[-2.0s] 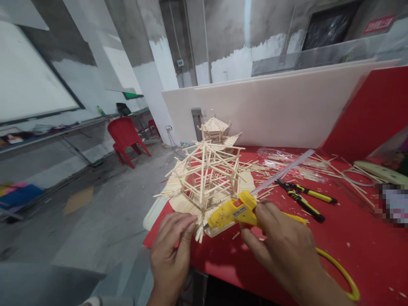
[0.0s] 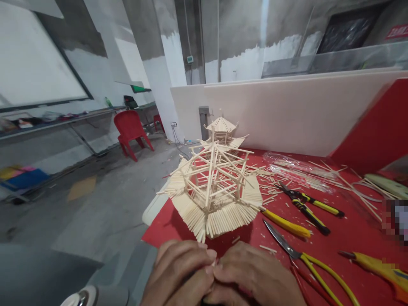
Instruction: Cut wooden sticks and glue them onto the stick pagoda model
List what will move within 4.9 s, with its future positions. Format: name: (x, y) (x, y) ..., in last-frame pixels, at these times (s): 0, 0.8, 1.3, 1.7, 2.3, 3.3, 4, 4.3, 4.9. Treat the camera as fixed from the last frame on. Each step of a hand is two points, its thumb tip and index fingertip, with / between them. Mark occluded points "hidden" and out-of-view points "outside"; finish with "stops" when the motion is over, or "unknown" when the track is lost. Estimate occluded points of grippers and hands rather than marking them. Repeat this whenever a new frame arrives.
short wooden stick: (214, 263) (211, 247) (209, 239) (212, 232) (208, 231) (207, 233) (208, 229) stops

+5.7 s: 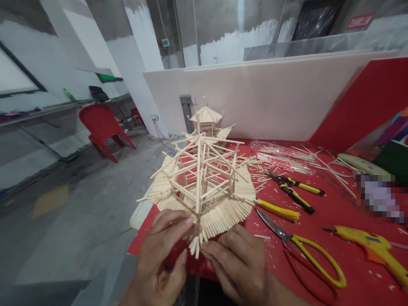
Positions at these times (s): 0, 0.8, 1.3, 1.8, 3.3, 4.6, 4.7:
right hand: (213, 252)/(205, 247) (214, 251)/(210, 250) (216, 250)/(212, 249) (215, 246)/(211, 247) (214, 245)/(211, 247) (283, 291)/(264, 277) (293, 283)/(273, 265)

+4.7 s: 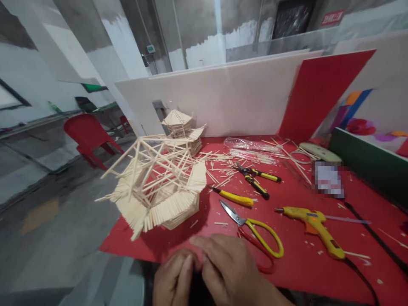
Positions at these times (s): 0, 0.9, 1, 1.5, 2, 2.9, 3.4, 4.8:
short wooden stick: (221, 224) (221, 224) (221, 224) (232, 213) (237, 200) (218, 215) hidden hidden
right hand: (208, 255)/(194, 243) (269, 198)/(268, 203) (264, 195)/(262, 198) (261, 194)/(259, 195) (244, 206)/(241, 210) (212, 183)/(211, 180) (234, 215)/(228, 215) (222, 174)/(223, 169)

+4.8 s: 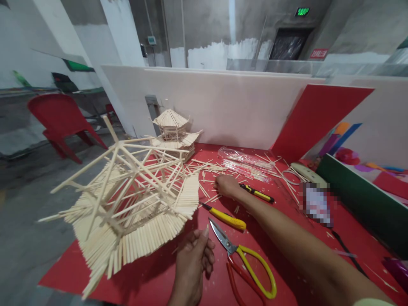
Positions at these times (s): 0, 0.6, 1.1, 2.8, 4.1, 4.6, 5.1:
short wooden stick: hidden hidden (218, 234) outside hidden outside (198, 305)
left hand: (211, 230)/(207, 239) (206, 236)/(205, 240) (207, 260)/(208, 268) outside unknown
right hand: (214, 188)/(216, 183) (210, 182)/(211, 181) (221, 232)/(215, 230) outside unknown

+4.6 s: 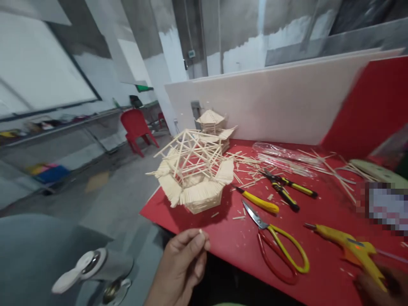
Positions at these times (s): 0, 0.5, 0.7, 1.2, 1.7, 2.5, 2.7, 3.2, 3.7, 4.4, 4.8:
scissors with red and yellow handles: (264, 226) (264, 226) (263, 222) (278, 234) (258, 241) (258, 244) (257, 242) (258, 245) (258, 239) stops
short wooden stick: (201, 232) (231, 232) (242, 228) (242, 222) (245, 228) (250, 227) hidden hidden hidden hidden (246, 220)
left hand: (207, 235)/(206, 239) (237, 236)/(237, 246) (248, 232)/(248, 243) (246, 223)/(248, 236) (250, 227)/(252, 240) (252, 230)/(256, 243) (252, 229)/(258, 241) (253, 229)/(259, 242) (250, 225)/(250, 241) stops

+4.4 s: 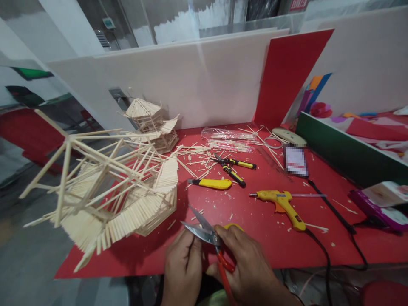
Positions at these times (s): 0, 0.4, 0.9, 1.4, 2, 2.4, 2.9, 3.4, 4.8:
yellow hot glue gun: (281, 200) (281, 200) (281, 200) (281, 200) (281, 200) (281, 200) (281, 200) (280, 201) (190, 223)
scissors with red and yellow handles: (215, 240) (217, 241) (216, 241) (220, 208) (223, 209) (224, 211) (222, 212) (222, 212) hidden
short wooden stick: hidden (199, 230) (198, 231) (205, 228) (192, 230) (191, 229) (201, 235) (201, 236) (153, 258)
left hand: (199, 236)/(205, 247) (201, 234)/(206, 249) (202, 233)/(206, 248) (209, 229)/(210, 246) (194, 233)/(199, 237) (194, 232)/(199, 236) (202, 237)/(205, 236) (203, 240)/(206, 245) (149, 268)/(161, 262)
right hand: (217, 264)/(213, 232) (216, 260)/(212, 244) (213, 261)/(212, 242) (209, 226)/(209, 208) (216, 218)/(218, 204) (232, 222)/(227, 214) (201, 231)/(201, 238) (288, 216)/(291, 213) (204, 234)/(205, 220)

